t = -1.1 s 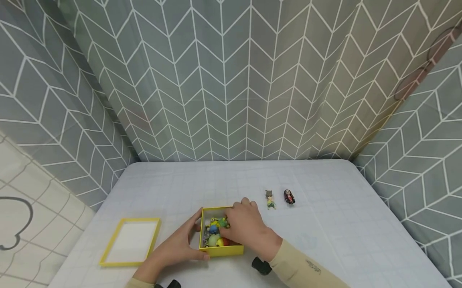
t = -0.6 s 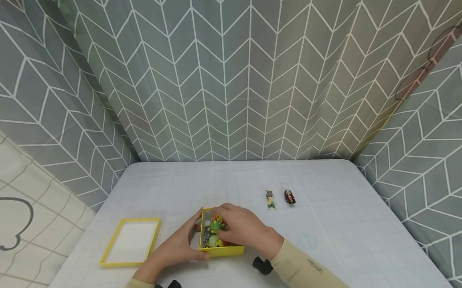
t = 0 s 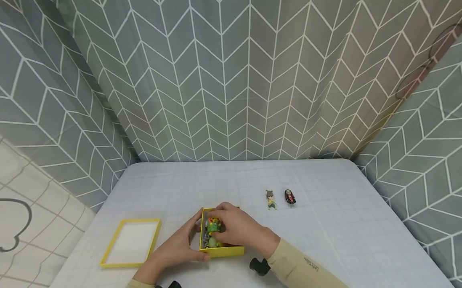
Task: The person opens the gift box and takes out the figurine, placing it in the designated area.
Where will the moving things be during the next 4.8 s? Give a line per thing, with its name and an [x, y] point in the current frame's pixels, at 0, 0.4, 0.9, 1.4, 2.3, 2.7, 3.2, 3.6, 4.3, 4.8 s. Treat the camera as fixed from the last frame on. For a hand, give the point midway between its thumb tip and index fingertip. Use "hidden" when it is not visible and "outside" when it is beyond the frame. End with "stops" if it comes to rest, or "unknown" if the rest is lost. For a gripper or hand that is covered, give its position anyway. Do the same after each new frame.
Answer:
yellow figurine with pink hat and green outfit: [214, 225] [213, 222] [213, 223] [215, 218] [213, 218] [221, 211] [242, 203] [260, 200] [285, 196] [304, 190]
right hand: [209, 228] [209, 227] [209, 227] [210, 224] [207, 222] [216, 214] [239, 205] [256, 203] [283, 199] [303, 191]

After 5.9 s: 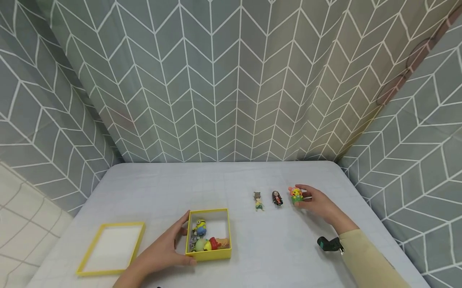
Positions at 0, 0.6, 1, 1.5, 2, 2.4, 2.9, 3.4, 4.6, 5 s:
right hand: [295, 196] [294, 196] [296, 195] [302, 192] [290, 187] [270, 193] [245, 201] [218, 213] [197, 231] [196, 234]

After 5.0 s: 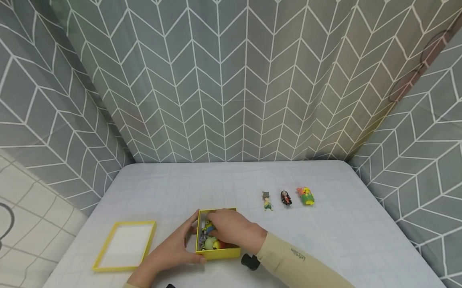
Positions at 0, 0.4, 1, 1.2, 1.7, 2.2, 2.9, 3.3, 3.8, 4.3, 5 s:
yellow and blue minion figurine: [209, 226] [210, 227] [210, 224] [210, 221] [210, 217] [216, 210] [243, 201] [266, 198] [296, 196] [319, 190] [329, 194]
right hand: [206, 232] [207, 233] [205, 229] [204, 227] [205, 220] [211, 212] [239, 202] [261, 199] [294, 196] [317, 190] [328, 195]

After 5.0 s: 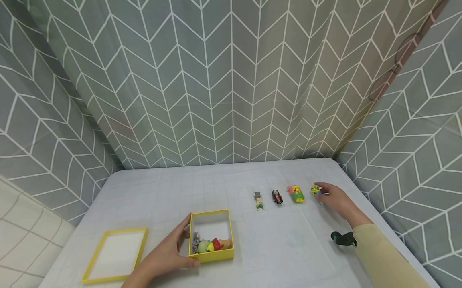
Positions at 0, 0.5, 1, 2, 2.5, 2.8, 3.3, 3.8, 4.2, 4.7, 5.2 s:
right hand: [316, 192] [314, 192] [313, 192] [304, 177] [260, 186] [233, 201] [212, 213] [197, 226] [194, 234] [193, 240] [192, 243]

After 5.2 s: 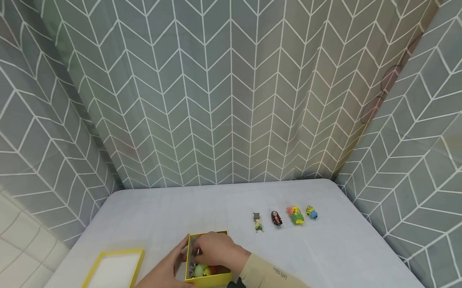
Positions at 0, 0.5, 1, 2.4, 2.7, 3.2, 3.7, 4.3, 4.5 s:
tiny gray and white figurine: [196, 255] [195, 253] [195, 245] [195, 243] [199, 237] [216, 227] [242, 233] [260, 240] [264, 242]
right hand: [189, 263] [189, 259] [188, 246] [189, 248] [193, 241] [210, 231] [238, 236] [257, 244] [260, 247]

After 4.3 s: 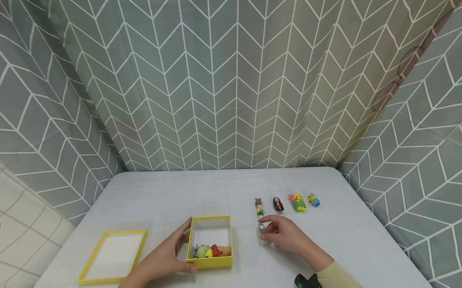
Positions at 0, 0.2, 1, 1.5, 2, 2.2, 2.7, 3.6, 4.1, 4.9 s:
pale green round figurine: [202, 251] [202, 251] [202, 251] [202, 251] [202, 251] [202, 251] [202, 251] [202, 251] [202, 248] [203, 240]
right hand: [258, 231] [261, 234] [262, 236] [263, 234] [259, 222] [250, 221] [227, 224] [195, 248] [196, 253] [195, 241]

